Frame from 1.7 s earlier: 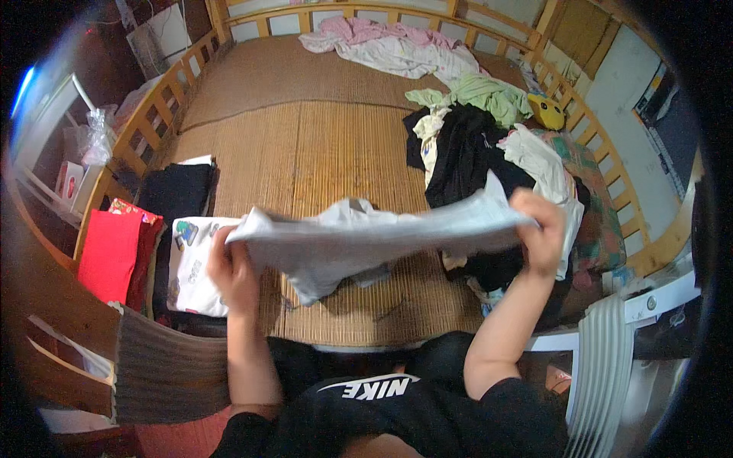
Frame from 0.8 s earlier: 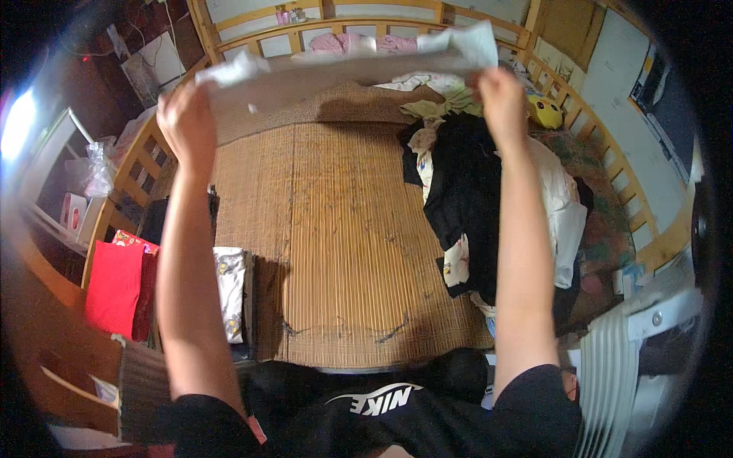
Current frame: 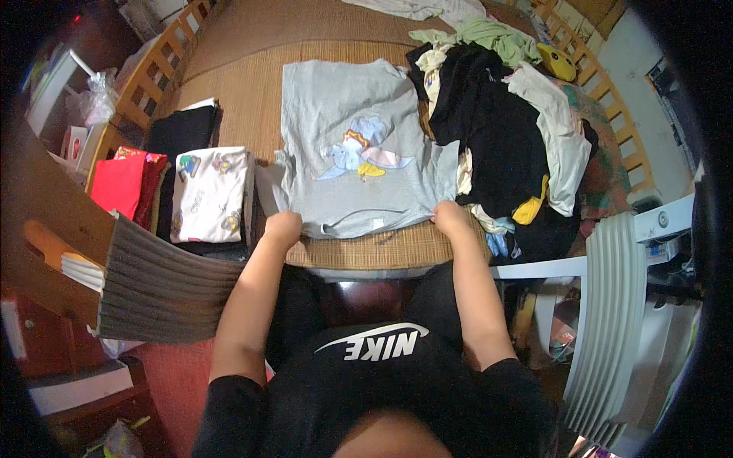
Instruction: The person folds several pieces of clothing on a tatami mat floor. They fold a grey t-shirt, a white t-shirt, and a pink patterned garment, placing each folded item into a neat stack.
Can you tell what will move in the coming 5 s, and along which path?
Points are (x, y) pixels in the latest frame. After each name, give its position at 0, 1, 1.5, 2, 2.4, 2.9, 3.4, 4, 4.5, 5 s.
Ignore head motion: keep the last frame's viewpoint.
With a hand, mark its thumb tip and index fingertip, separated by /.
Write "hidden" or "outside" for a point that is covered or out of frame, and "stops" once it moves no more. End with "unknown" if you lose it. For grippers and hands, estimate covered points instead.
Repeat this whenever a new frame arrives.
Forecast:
left hand: (294, 228)/(293, 228) (276, 197)/(267, 189) (271, 201)/(261, 196) (270, 199)/(262, 187) (282, 198)/(282, 179) (315, 223)/(330, 203) (289, 230)/(289, 224) (305, 246)/(305, 243) (326, 216)/(327, 207) (361, 244)/(372, 227)
right hand: (431, 220)/(437, 216) (425, 236)/(423, 231) (306, 252)/(304, 240) (303, 251)/(298, 247) (376, 191)/(382, 187) (338, 172)/(341, 179) (312, 182)/(321, 165) (332, 203)/(337, 180) (451, 171)/(464, 175) (483, 169)/(484, 172)

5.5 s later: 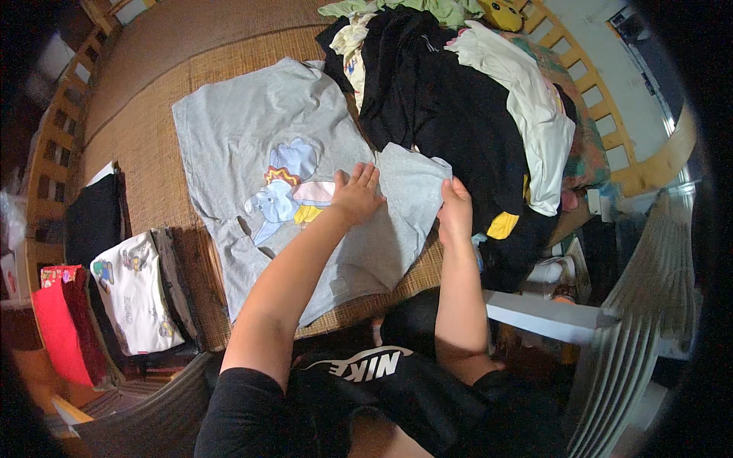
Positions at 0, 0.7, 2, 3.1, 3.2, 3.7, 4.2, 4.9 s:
grey t-shirt with elephant print: (281, 185) (284, 187) (286, 188) (288, 193) (288, 194) stops
left hand: (380, 199)/(375, 171) (376, 159)/(360, 154) (328, 214)/(330, 186) (268, 302)/(263, 279) (270, 305)/(263, 282) (271, 303)/(265, 297) (264, 294)/(262, 279) (235, 307)/(231, 293)
right hand: (444, 181)/(435, 171) (399, 251)/(397, 241) (399, 258)/(399, 255) (399, 240)/(395, 229) (397, 240)/(393, 230) (397, 253)/(387, 242) (399, 244)/(393, 236) (405, 253)/(390, 238)

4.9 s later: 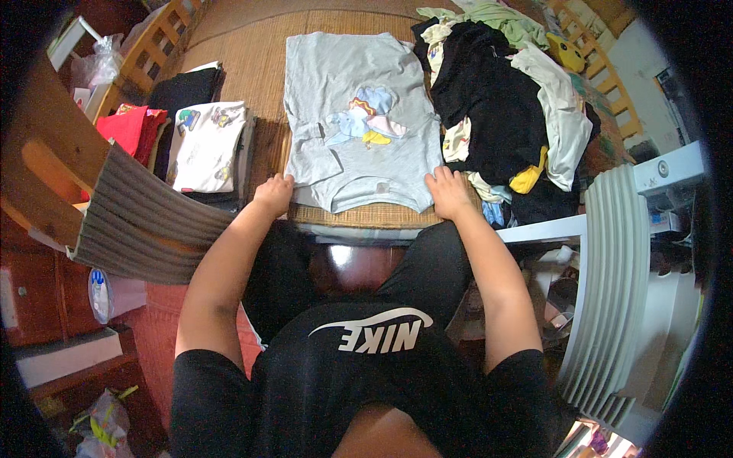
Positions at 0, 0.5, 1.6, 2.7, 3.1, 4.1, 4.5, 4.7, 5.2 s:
grey t-shirt with elephant print: (361, 119) (363, 120) (358, 123) (350, 117) (352, 114) (350, 127) (352, 136) stops
left hand: (284, 195)/(285, 184) (298, 200)/(294, 201) (290, 195)/(287, 198) (282, 144)/(270, 141) (286, 133)/(272, 136) (279, 164)/(274, 155) (284, 100)/(279, 94) (284, 88)/(281, 77) (274, 75)/(275, 71)
right hand: (440, 197)/(431, 180) (328, 210)/(329, 206) (446, 196)/(443, 191) (420, 151)/(433, 154) (425, 154)/(435, 154) (418, 174)/(425, 172) (420, 101)/(428, 100) (409, 94)/(416, 85) (418, 83)/(419, 75)

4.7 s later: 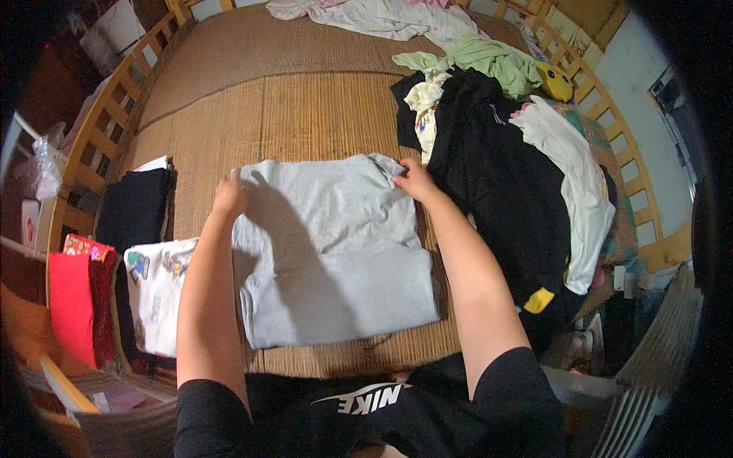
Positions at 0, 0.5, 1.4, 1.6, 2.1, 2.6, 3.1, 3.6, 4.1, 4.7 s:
left hand: (244, 192)/(238, 177) (230, 172)/(231, 166) (219, 180)/(217, 176) (219, 191)/(219, 183) (214, 185)/(211, 180) (242, 191)/(244, 171) (260, 178)/(262, 167) (250, 162)/(239, 169) (280, 176)/(275, 155) (304, 190)/(296, 166)
right hand: (394, 180)/(401, 167) (403, 166)/(404, 155) (420, 142)/(413, 141) (420, 159)/(413, 161) (425, 149)/(420, 147) (359, 171)/(369, 161) (339, 168)/(342, 162) (350, 149)/(362, 147) (397, 163)/(407, 146) (401, 187)/(413, 187)

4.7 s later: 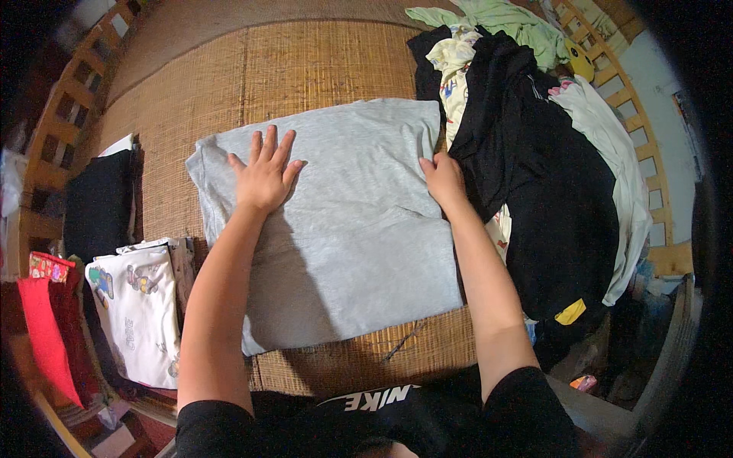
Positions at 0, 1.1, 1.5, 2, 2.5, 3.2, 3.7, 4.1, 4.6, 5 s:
grey t-shirt with elephant print: (338, 223) (322, 223) (333, 225) (329, 222) (330, 221) (328, 221) (332, 219) (332, 220) (329, 222) (332, 240)
left hand: (299, 163)/(290, 134) (201, 126)/(199, 124) (205, 128)/(211, 123) (197, 142)/(204, 131) (238, 164)/(223, 145) (241, 263)/(222, 260) (234, 244)/(237, 241) (225, 261)/(216, 240) (271, 325)/(272, 288) (254, 322)/(261, 310)
right hand: (421, 162)/(433, 162) (407, 149)/(422, 128) (427, 116)/(440, 114) (423, 103)/(435, 93) (414, 170)/(427, 143) (433, 230)/(447, 214) (436, 218)/(446, 212) (434, 219)/(446, 209) (435, 282)/(432, 252) (444, 289)/(438, 275)

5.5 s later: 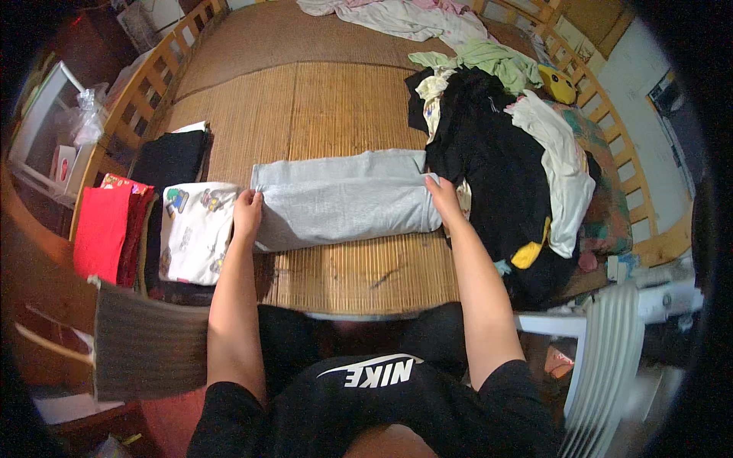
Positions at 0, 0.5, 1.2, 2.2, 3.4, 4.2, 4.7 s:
grey t-shirt with elephant print: (346, 204) (351, 197) (353, 215) (357, 215) (344, 219) (347, 217) (369, 202)
left hand: (258, 193)/(258, 193) (274, 173)/(265, 174) (277, 230)/(266, 207) (308, 239)/(295, 210) unknown
right hand: (427, 177)/(426, 180) (423, 163)/(427, 175) (433, 211)/(439, 217) (447, 222)/(450, 224) (420, 174)/(428, 173) (374, 240)/(385, 212) (360, 217)/(355, 206)

